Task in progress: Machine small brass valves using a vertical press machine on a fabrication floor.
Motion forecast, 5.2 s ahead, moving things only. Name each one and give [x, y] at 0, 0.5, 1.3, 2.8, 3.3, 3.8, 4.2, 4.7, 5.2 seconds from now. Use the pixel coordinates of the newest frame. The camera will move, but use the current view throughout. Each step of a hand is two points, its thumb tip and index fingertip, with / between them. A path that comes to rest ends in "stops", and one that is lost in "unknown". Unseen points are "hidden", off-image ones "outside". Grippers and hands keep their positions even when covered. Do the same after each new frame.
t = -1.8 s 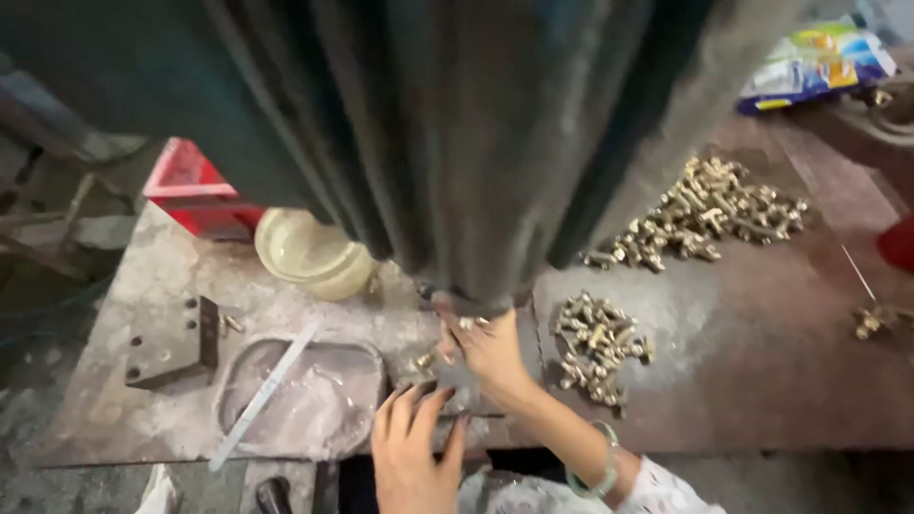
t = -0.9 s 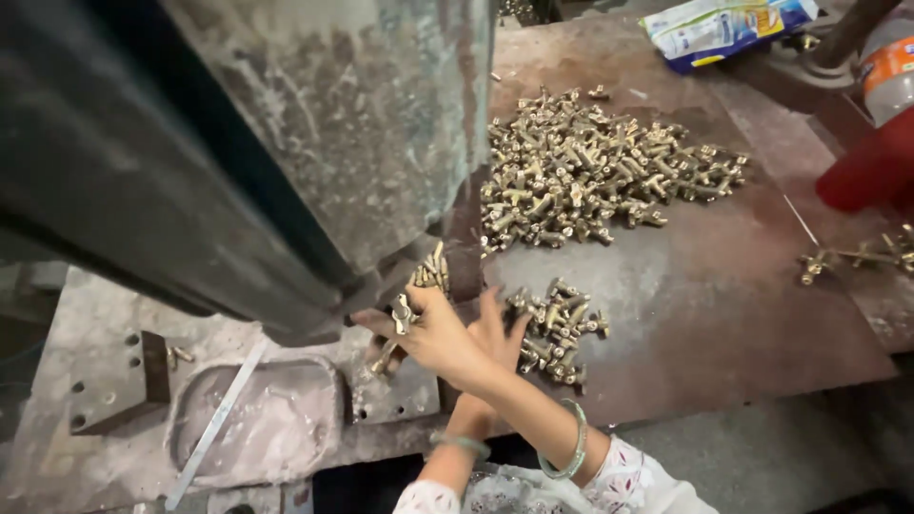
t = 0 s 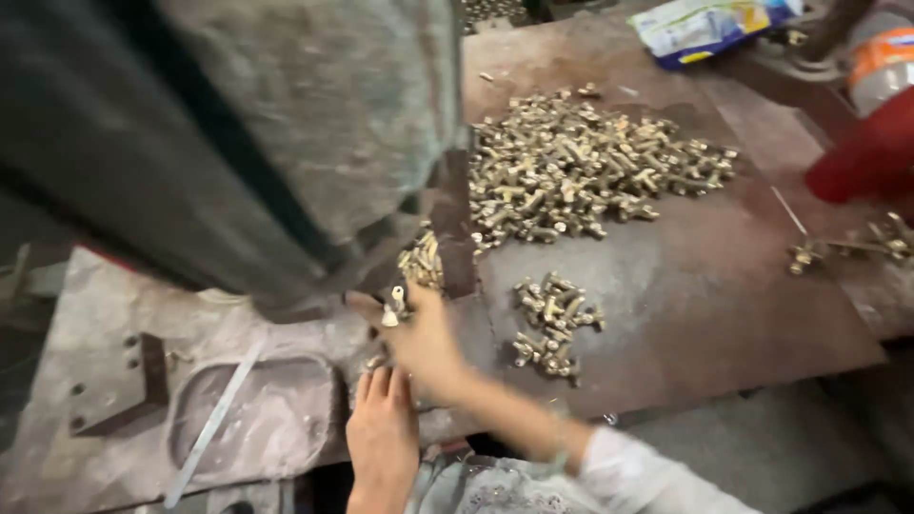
dark stained cloth: [384, 305] [408, 283] [360, 322] [361, 299] [373, 299] [369, 302] [371, 304] [373, 302] [400, 336]
small brass valve: [394, 306] [401, 309] [398, 305] [393, 313] [399, 314] [398, 311] [400, 313] [402, 310] [425, 339]
small brass valve: [377, 361] [377, 361] [377, 361] [377, 361] [377, 361] [377, 361] [387, 350] [385, 399] hidden
small brass valve: hidden hidden [464, 415] [396, 381] stops
small brass pin: hidden hidden hidden hidden [357, 400] [390, 403] hidden hidden hidden
left hand: [413, 395]/[410, 368] [540, 366]/[534, 345] [448, 421]/[456, 412] [306, 401]/[301, 392] [352, 419]/[350, 406] [396, 407]/[388, 391] [377, 374]/[376, 350] [382, 411]/[369, 387] [362, 364]/[352, 345]
right hand: [355, 303]/[368, 310] [372, 294]/[375, 313] [354, 342]/[372, 337] [356, 305]/[371, 328] [362, 305]/[375, 325] [361, 304]/[373, 327] [363, 314]/[383, 333] [365, 306]/[393, 341] [398, 349]/[403, 343]

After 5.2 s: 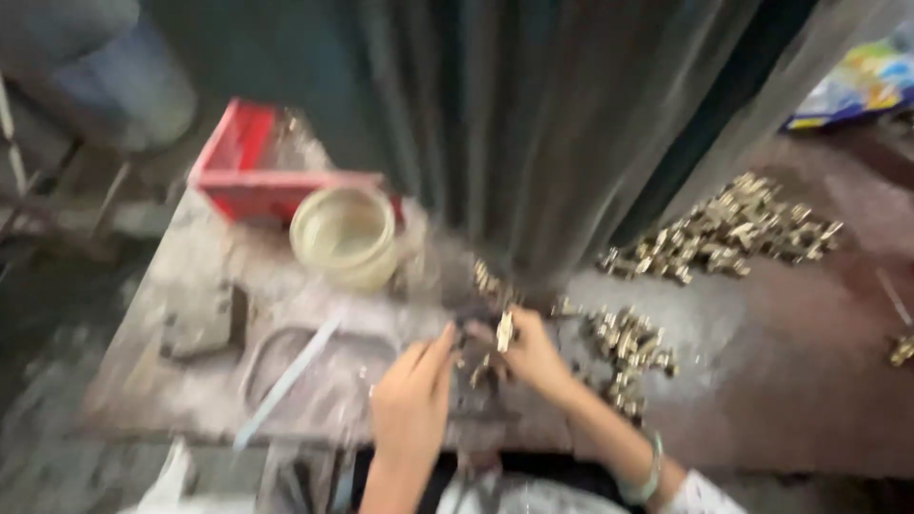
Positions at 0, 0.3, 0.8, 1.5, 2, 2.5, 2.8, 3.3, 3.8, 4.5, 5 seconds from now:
dark stained cloth: [478, 323] [492, 391] [500, 340] [515, 290] [528, 283] [522, 286] [526, 299] [515, 295] [513, 294] [514, 292] [522, 297]
small brass valve: [504, 331] [456, 323] [456, 323] [456, 323] [456, 323] [456, 323] [456, 323] [456, 323] [456, 323] [450, 322] [446, 321]
small brass valve: [483, 370] [480, 362] [477, 350] [494, 306] [503, 296] [502, 297] [497, 293] [497, 304] stops
small brass valve: hidden hidden hidden [581, 375] [547, 390] [493, 375] [469, 369] stops
small brass pin: hidden hidden hidden hidden hidden [565, 363] [531, 368] [472, 376] [409, 386] hidden hidden
left hand: [453, 340]/[449, 320] [506, 423]/[496, 395] [496, 372]/[475, 339] [569, 384]/[568, 357] [525, 397]/[529, 378] [480, 380]/[488, 357] [544, 396]/[551, 372] [374, 372]/[380, 356] [409, 396]/[409, 384] [446, 340]/[452, 323] [446, 333]/[446, 312]
right hand: [475, 335]/[479, 330] [511, 415]/[495, 394] [502, 364]/[501, 345] [513, 314]/[494, 310] [517, 305]/[501, 303] [518, 309]/[502, 304] [504, 322]/[497, 319] [511, 313]/[494, 313] [507, 316]/[491, 312] [510, 312]/[492, 302] [513, 319]/[499, 309]

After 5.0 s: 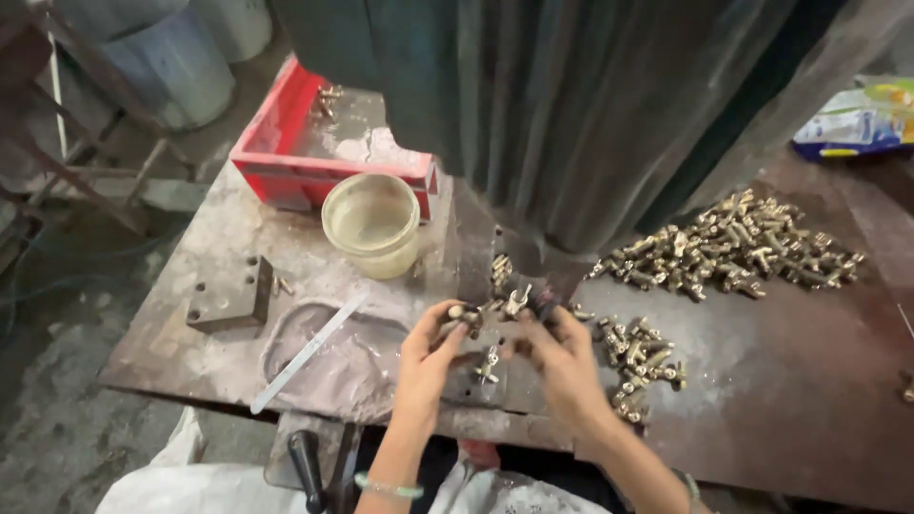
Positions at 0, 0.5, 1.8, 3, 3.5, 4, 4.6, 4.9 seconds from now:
dark stained cloth: [538, 297] [535, 299] [534, 333] [556, 320] [538, 309] [539, 295] [533, 298] [543, 296]
small brass valve: [463, 314] [457, 371] hidden hidden hidden hidden hidden hidden
small brass valve: [516, 303] [513, 304] [515, 337] hidden [464, 341] stops
small brass valve: [488, 366] [488, 366] [488, 366] [531, 318] [521, 302] [526, 300] [516, 300] [524, 295]
left hand: [462, 326]/[463, 306] [463, 382]/[466, 361] [463, 360]/[466, 334] [506, 329]/[490, 304] [607, 370]/[604, 340] [522, 394]/[531, 372] [541, 373]/[542, 367] [440, 383]/[448, 371]
right hand: [529, 318]/[515, 308] [528, 314]/[514, 311] [526, 370]/[519, 367] [539, 322]/[531, 322] [516, 332]/[511, 313] [531, 314]/[518, 312] [517, 320]/[508, 314] [523, 317]/[515, 316]

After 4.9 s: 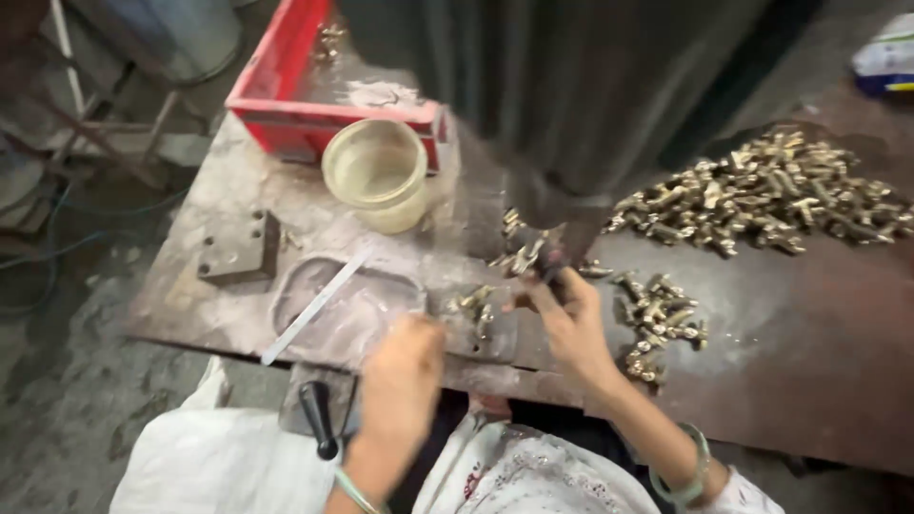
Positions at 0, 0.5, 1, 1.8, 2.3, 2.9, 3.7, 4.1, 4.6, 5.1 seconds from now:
dark stained cloth: [547, 257] [539, 260] [542, 261] [544, 265] [546, 261] [537, 291] [513, 318] [561, 265] [550, 255] [551, 253]
small brass valve: [470, 300] [470, 300] [470, 300] [479, 298] [460, 344] hidden hidden hidden hidden hidden
small brass valve: [524, 257] [520, 264] [520, 263] [523, 266] [521, 263] [514, 295] [472, 315] stops
small brass valve: [483, 321] [483, 321] [483, 321] [483, 321] [483, 321] hidden hidden [535, 259] [526, 258] [531, 266]
left hand: [436, 349]/[444, 336] [392, 319]/[397, 310] [457, 370]/[453, 358] [469, 315]/[465, 287] [457, 361]/[452, 336] [475, 334]/[489, 303] [464, 326]/[458, 311] [530, 276]/[516, 240] [636, 311]/[641, 283] [556, 393]/[561, 388]
right hand: [525, 280]/[516, 279] [523, 284]/[515, 282] [524, 275]/[514, 272] [522, 282]/[511, 278] [526, 288]/[516, 284] [526, 321]/[516, 311] [522, 344]/[520, 319] [543, 284]/[533, 268] [530, 280]/[521, 277] [546, 276]/[531, 274]

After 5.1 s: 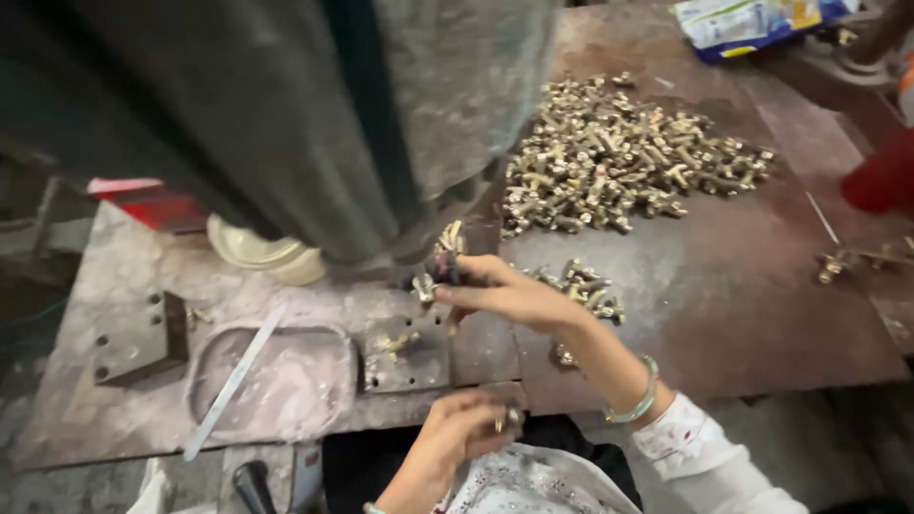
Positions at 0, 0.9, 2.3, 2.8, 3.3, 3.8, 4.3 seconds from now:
dark stained cloth: [443, 268] [444, 270] [435, 275] [443, 277] [447, 275] [448, 278] [457, 301]
small brass valve: [396, 344] [396, 344] [396, 344] [396, 344] [389, 335] [396, 381] hidden
small brass valve: [423, 287] [424, 281] [424, 282] [429, 283] [429, 282] [432, 285] [430, 312]
small brass valve: [507, 420] [416, 360] stops
left hand: [490, 400]/[496, 392] [485, 307]/[488, 306] [389, 410]/[378, 397] [385, 388]/[373, 381] [386, 351]/[376, 331] [393, 393]/[376, 365] [382, 344]/[378, 317]
right hand: [442, 293]/[430, 293] [438, 293]/[428, 288] [427, 298]/[416, 294] [435, 301]/[426, 296] [434, 298]/[426, 301] [437, 299]/[427, 299] [449, 318]/[442, 312]

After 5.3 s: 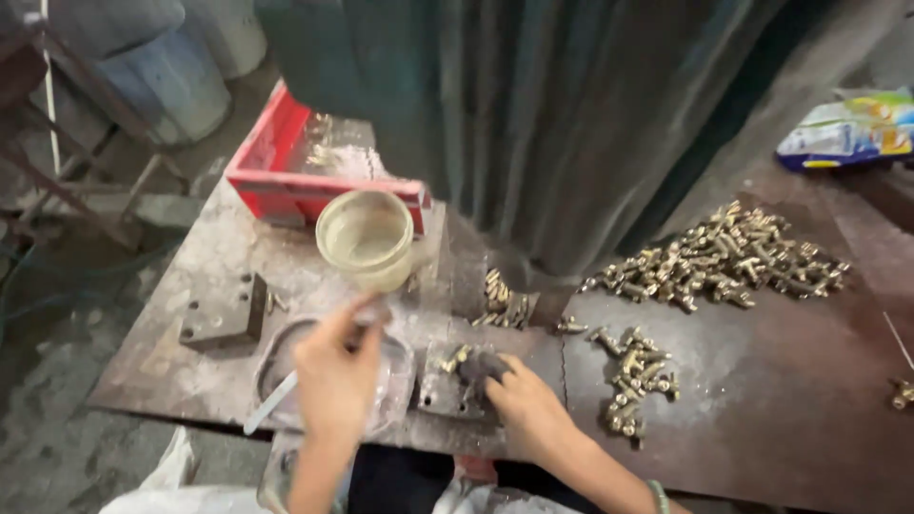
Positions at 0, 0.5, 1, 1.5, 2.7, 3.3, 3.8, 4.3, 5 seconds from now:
dark stained cloth: [483, 370] [524, 309] [530, 300] [525, 300] [528, 296] [517, 299] [535, 303] [524, 298] [525, 301]
small brass valve: [492, 331] [504, 307] [503, 296] [499, 296] [505, 303] [493, 308] [514, 302] [505, 301] [506, 306]
small brass valve: hidden hidden hidden hidden [508, 378] [482, 376] [464, 375] stops
small brass pin: hidden hidden hidden hidden hidden [535, 360] hidden hidden [453, 398]
left hand: [376, 317]/[363, 286] [504, 322]/[484, 293] [598, 408]/[595, 396] [589, 380]/[587, 353] [497, 400]/[511, 372] [507, 380]/[517, 353] [411, 395]/[412, 378] [377, 395]/[380, 386] [455, 409]/[449, 397]
right hand: [502, 413]/[496, 390] [505, 336]/[494, 319] [511, 315]/[503, 310] [511, 317]/[503, 298] [519, 313]/[502, 307] [513, 317]/[500, 310] stops

